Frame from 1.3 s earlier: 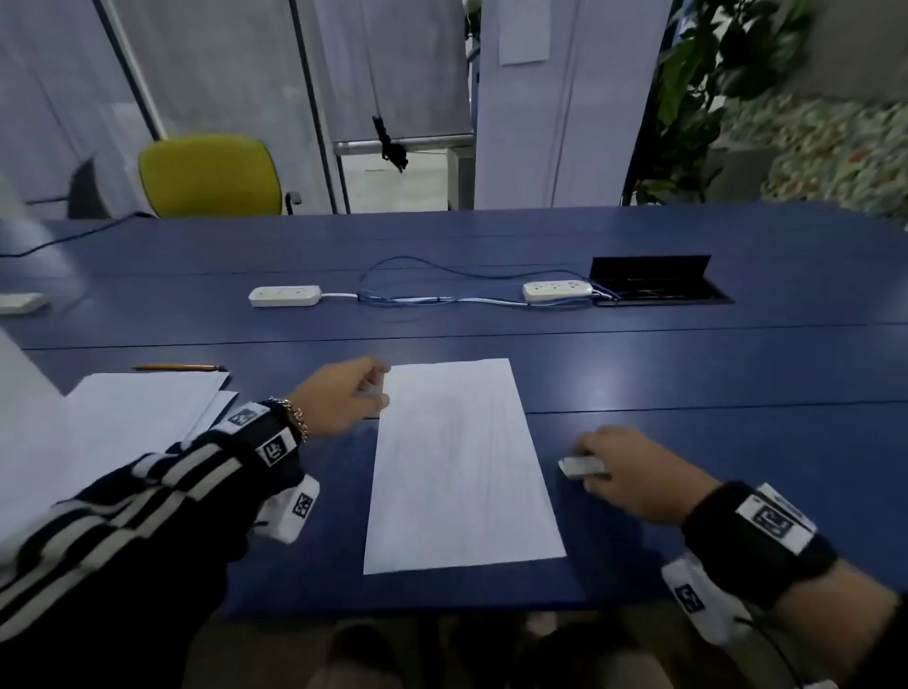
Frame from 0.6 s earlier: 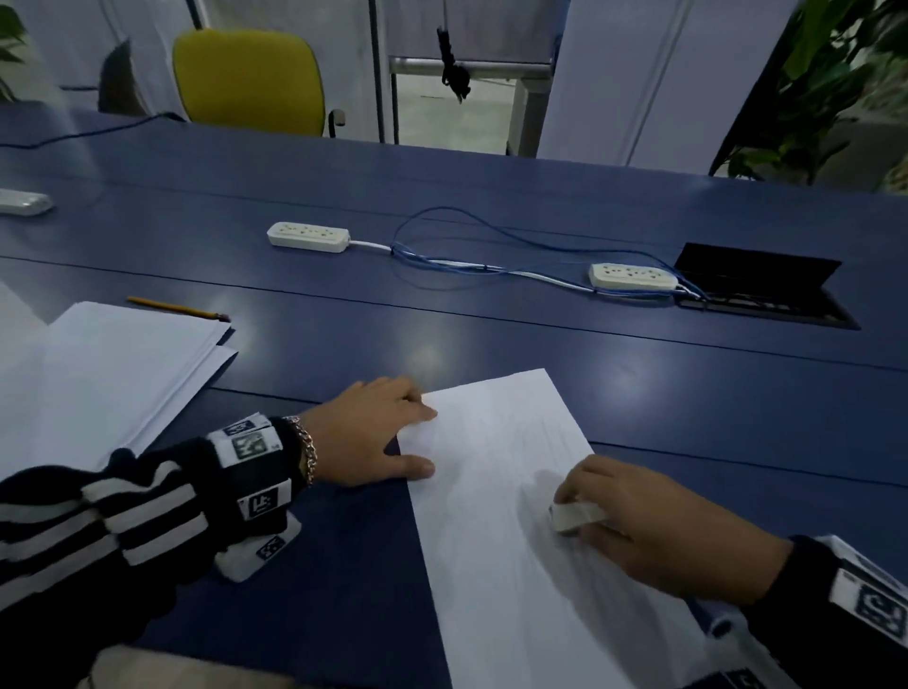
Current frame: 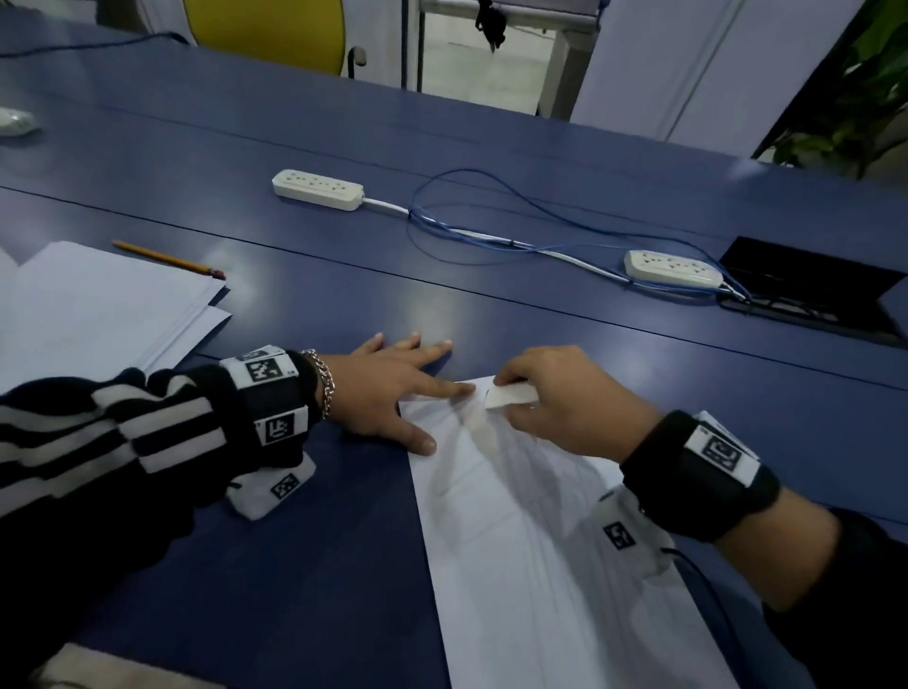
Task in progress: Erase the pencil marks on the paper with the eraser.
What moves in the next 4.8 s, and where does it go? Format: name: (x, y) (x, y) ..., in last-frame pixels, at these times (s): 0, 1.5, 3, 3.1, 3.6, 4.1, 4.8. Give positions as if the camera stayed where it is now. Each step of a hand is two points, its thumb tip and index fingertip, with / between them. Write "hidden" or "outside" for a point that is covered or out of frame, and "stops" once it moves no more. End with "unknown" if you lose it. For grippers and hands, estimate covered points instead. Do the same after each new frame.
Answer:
white paper sheet with pencil marks: (546, 533) (539, 551) (518, 560) (517, 556) stops
white eraser: (512, 395) (506, 410) (540, 404) (545, 409) (497, 418) (470, 457) (496, 425)
left hand: (437, 446)/(473, 384) (442, 515)/(450, 381) (421, 526)/(452, 375) (431, 517)/(459, 378) (459, 518)/(465, 375) stops
right hand: (507, 413)/(502, 392) (498, 424)/(498, 404) (538, 419)/(534, 400) (543, 430)/(538, 413) (485, 435)/(488, 412) (463, 475)/(468, 466) (486, 445)/(490, 429)

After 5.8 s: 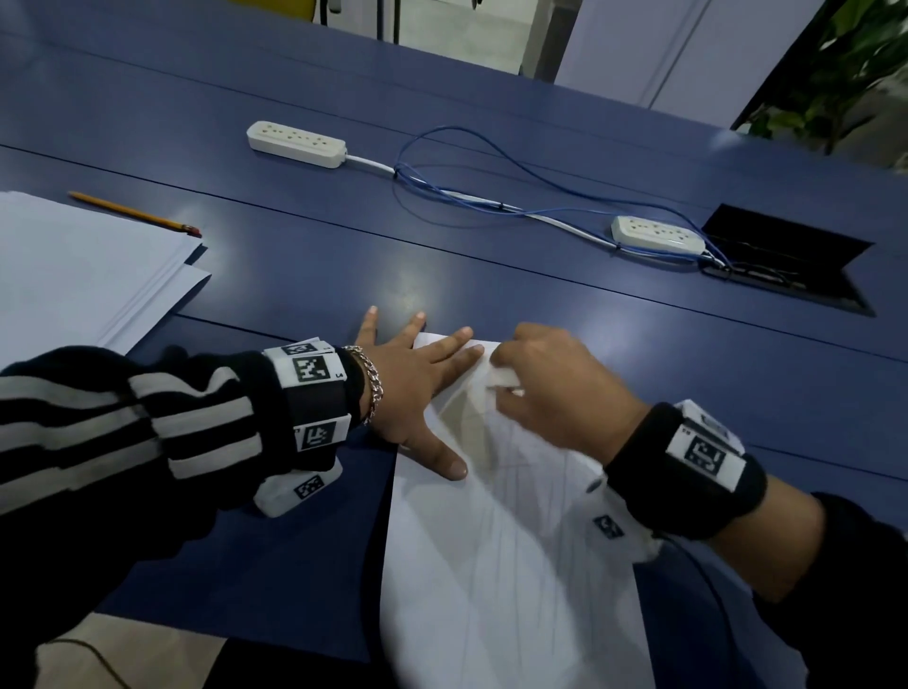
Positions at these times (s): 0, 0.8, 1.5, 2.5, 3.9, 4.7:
white paper sheet with pencil marks: (508, 509) (485, 491) (484, 489) (489, 493) (485, 490) (535, 491)
white eraser: (504, 378) (566, 376) (540, 354) (566, 352) (545, 395) (602, 447)
left hand: (469, 476)/(479, 341) (464, 439)/(493, 325) (486, 466)/(494, 332) (525, 457)/(505, 336) (529, 479)/(505, 336) (418, 386)/(455, 341)
right hand: (497, 392)/(495, 372) (564, 393)/(555, 371) (525, 367)/(527, 348) (554, 372)/(548, 354) (541, 414)/(535, 399) (588, 458)/(586, 439)

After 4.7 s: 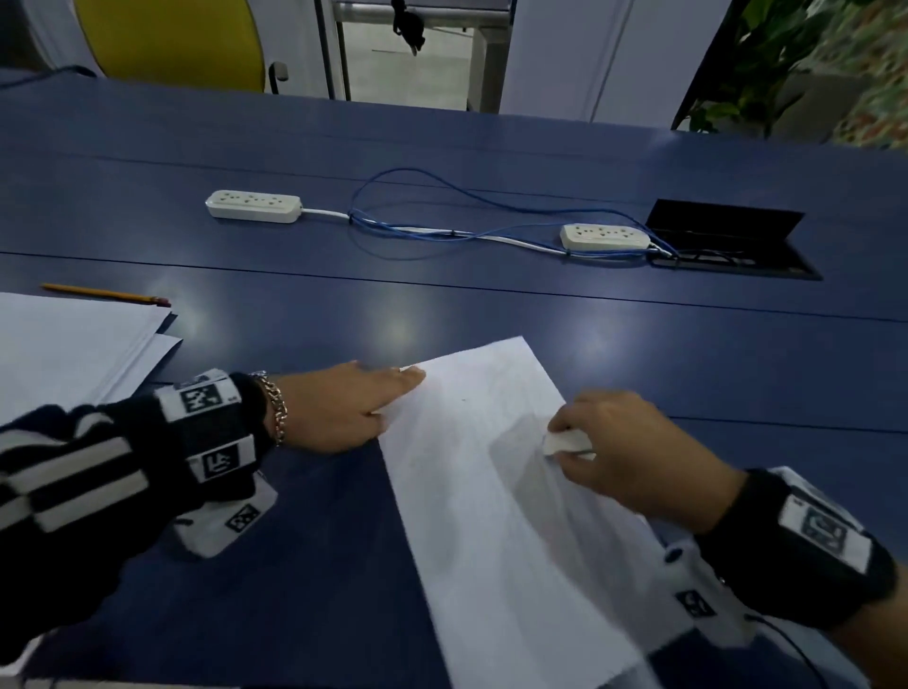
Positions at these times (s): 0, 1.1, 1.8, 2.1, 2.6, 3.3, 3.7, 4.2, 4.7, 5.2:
white paper sheet with pencil marks: (514, 497) (543, 511) (543, 507) (544, 510) (547, 510) (530, 509) (531, 511) (532, 514) (539, 512) (540, 516)
white eraser: (567, 443) (466, 437) (437, 421) (463, 432) (532, 444) (489, 453) (483, 475) (483, 518) (482, 517) (503, 495)
left hand: (387, 413)/(419, 366) (404, 478)/(444, 383) (397, 474)/(434, 382) (400, 476)/(435, 381) (425, 492)/(473, 405) (416, 507)/(480, 406) (417, 509)/(481, 406) (417, 513)/(482, 407) (426, 525)/(492, 427) (425, 528)/(495, 427)
right hand: (555, 456)/(553, 439) (450, 456)/(455, 443) (431, 445)/(425, 427) (450, 454)/(445, 432) (519, 464)/(513, 440) (481, 476)/(491, 463) (476, 497)/(486, 485) (475, 540)/(479, 521) (474, 532)/(487, 530) (494, 513)/(500, 503)

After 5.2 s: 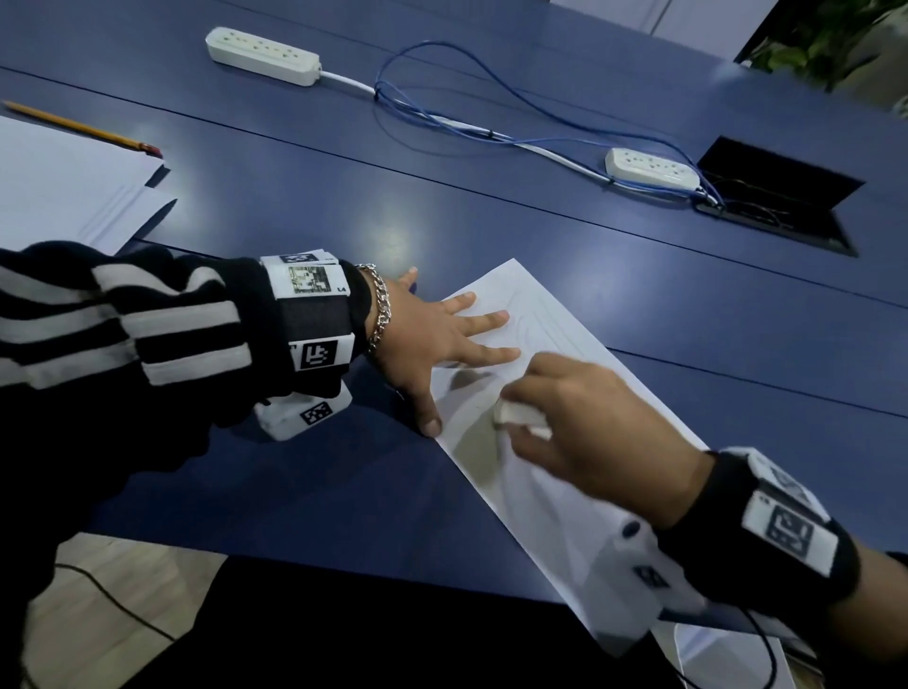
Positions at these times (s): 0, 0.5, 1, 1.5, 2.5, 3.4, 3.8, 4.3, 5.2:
white paper sheet with pencil marks: (549, 440) (555, 438) (545, 443) (545, 442) (541, 443) (538, 445) (537, 446) (525, 442) (499, 433)
white eraser: (521, 415) (492, 450) (546, 403) (518, 418) (498, 396) (516, 370) (531, 407) (620, 430) (549, 311)
left hand: (433, 436)/(514, 349) (434, 436)/(502, 320) (442, 456)/(511, 326) (443, 458)/(508, 316) (428, 432)/(501, 296) (430, 436)/(502, 297) (426, 437)/(500, 296) (431, 351)/(496, 229) (482, 423)/(508, 281)
right hand: (511, 431)/(514, 423) (484, 458)/(491, 461) (531, 423)/(527, 402) (505, 440)/(505, 430) (486, 414)/(485, 401) (501, 391)/(505, 388) (516, 423)/(516, 408) (602, 449)/(602, 427) (539, 330)/(531, 309)

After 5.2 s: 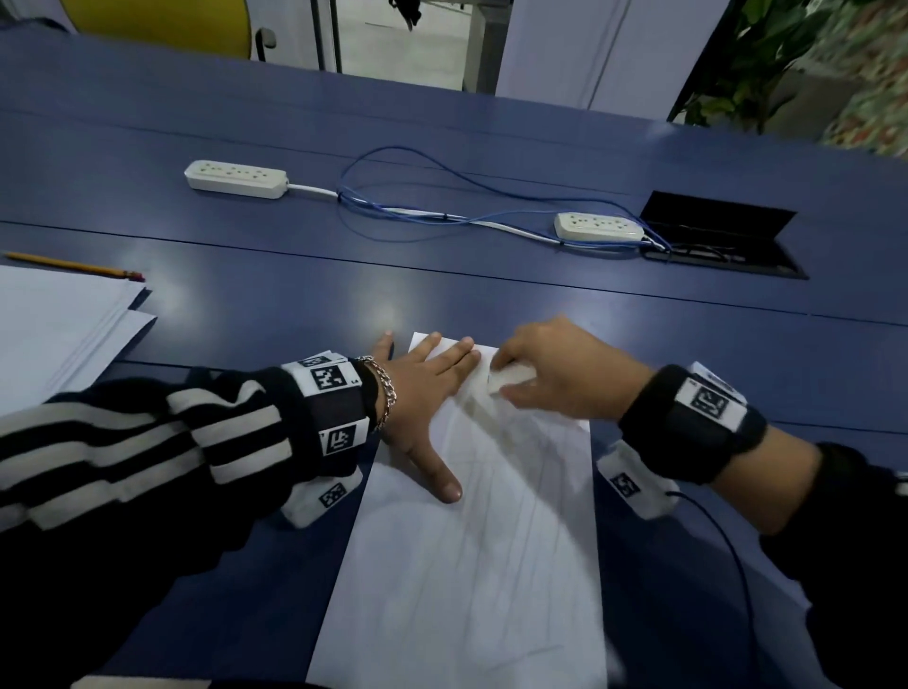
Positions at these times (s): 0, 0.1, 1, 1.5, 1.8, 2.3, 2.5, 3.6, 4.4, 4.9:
white paper sheet with pencil marks: (478, 504) (479, 506) (477, 509) (476, 509) (476, 510) (479, 517) stops
white eraser: (511, 376) (507, 415) (561, 405) (527, 357) (516, 398) (524, 381) (517, 443) (519, 421) (531, 433) (505, 419)
left hand: (457, 498)/(472, 350) (457, 499)/(472, 350) (467, 494)/(481, 354) (486, 498)/(484, 349) (487, 501)/(483, 350) (490, 499)/(482, 351) (489, 499)/(481, 349) (495, 523)/(490, 359) (496, 524)/(491, 361) (457, 521)/(481, 372)
right hand: (503, 396)/(495, 376) (504, 440)/(493, 422) (547, 417)/(543, 391) (519, 374)/(516, 359) (514, 422)/(508, 409) (519, 397)/(519, 379) (504, 460)/(498, 442) (518, 441)/(511, 433) (524, 455)/(515, 438) (497, 439)/(487, 413)

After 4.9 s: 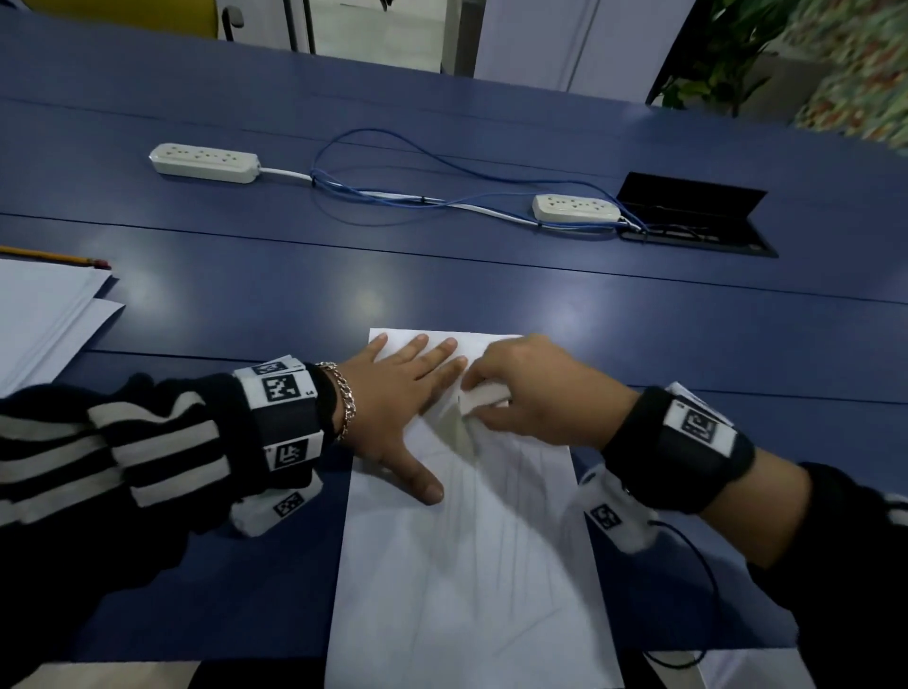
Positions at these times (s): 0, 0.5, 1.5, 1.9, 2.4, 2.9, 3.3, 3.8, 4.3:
white paper sheet with pencil marks: (463, 497) (466, 493) (483, 468) (496, 487) (499, 486) (499, 486) (490, 493) (499, 499) (498, 500)
white eraser: (484, 396) (486, 415) (537, 462) (542, 443) (491, 542) (488, 457) (545, 471) (487, 420) (492, 463)
left hand: (438, 498)/(460, 353) (437, 503)/(457, 350) (457, 473)/(441, 345) (422, 512)/(433, 383) (424, 557)/(457, 380) (424, 562)/(460, 382) (449, 531)/(460, 381) (447, 544)/(461, 379) (445, 548)/(460, 379)
right hand: (476, 417)/(466, 392) (479, 433)/(479, 423) (521, 474)/(524, 458) (528, 462)/(521, 440) (486, 573)/(471, 545) (475, 487)/(474, 465) (530, 495)/(521, 468) (481, 446)/(474, 422) (486, 484)/(487, 473)

